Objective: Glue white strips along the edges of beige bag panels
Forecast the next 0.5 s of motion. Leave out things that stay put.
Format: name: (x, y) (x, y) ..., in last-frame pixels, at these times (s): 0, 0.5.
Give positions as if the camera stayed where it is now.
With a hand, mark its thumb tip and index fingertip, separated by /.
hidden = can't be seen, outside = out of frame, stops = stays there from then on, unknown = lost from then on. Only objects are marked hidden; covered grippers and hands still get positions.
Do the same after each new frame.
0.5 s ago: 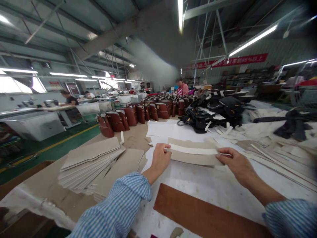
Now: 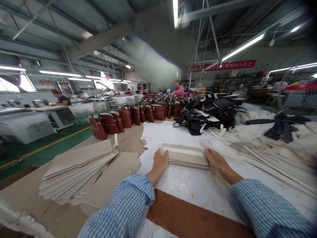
left hand: (169, 152)/(164, 148) (179, 160)/(167, 144)

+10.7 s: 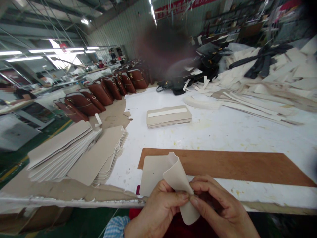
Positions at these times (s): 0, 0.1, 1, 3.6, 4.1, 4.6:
plain beige panel: (169, 177) (170, 177) (171, 177) (193, 168) stops
left hand: (198, 200)/(195, 188) (199, 200)/(195, 187) (196, 199)/(194, 189) (185, 192)/(192, 190) unknown
right hand: (191, 195)/(188, 194) (192, 193)/(189, 196) (199, 187)/(196, 197) unknown

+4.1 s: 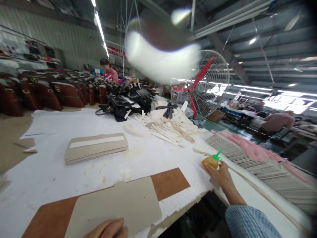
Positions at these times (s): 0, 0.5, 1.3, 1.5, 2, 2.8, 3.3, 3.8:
glue bottle with green nozzle: (211, 163) (186, 179) (150, 220) (142, 224) (137, 222) (132, 221) (137, 214) (135, 219)
right hand: (208, 161)/(215, 160) (195, 170)/(196, 166) (181, 206)/(182, 187) (179, 207)/(178, 191) (177, 202)/(174, 195) (174, 202)/(167, 203) (168, 205)/(160, 203) (171, 205)/(161, 205)

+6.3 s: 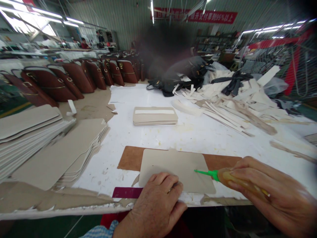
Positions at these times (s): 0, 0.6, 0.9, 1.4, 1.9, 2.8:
glue bottle with green nozzle: (238, 180) (238, 171) (216, 173) (178, 172) (176, 171) (177, 174)
left hand: (185, 204)/(184, 191) (186, 205)/(184, 192) (166, 195)/(166, 192) (145, 181)/(149, 180) (144, 181)/(149, 182) (143, 181)/(148, 182)
right hand: (232, 183)/(221, 177) (234, 174)/(229, 168) (210, 174)/(206, 170) (172, 173)/(170, 172) (170, 173)/(168, 175) (172, 175)/(171, 180)

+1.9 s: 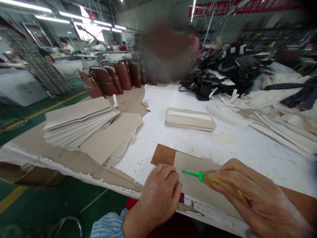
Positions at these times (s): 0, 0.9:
right hand: (215, 184)/(212, 185) (218, 187)/(215, 191)

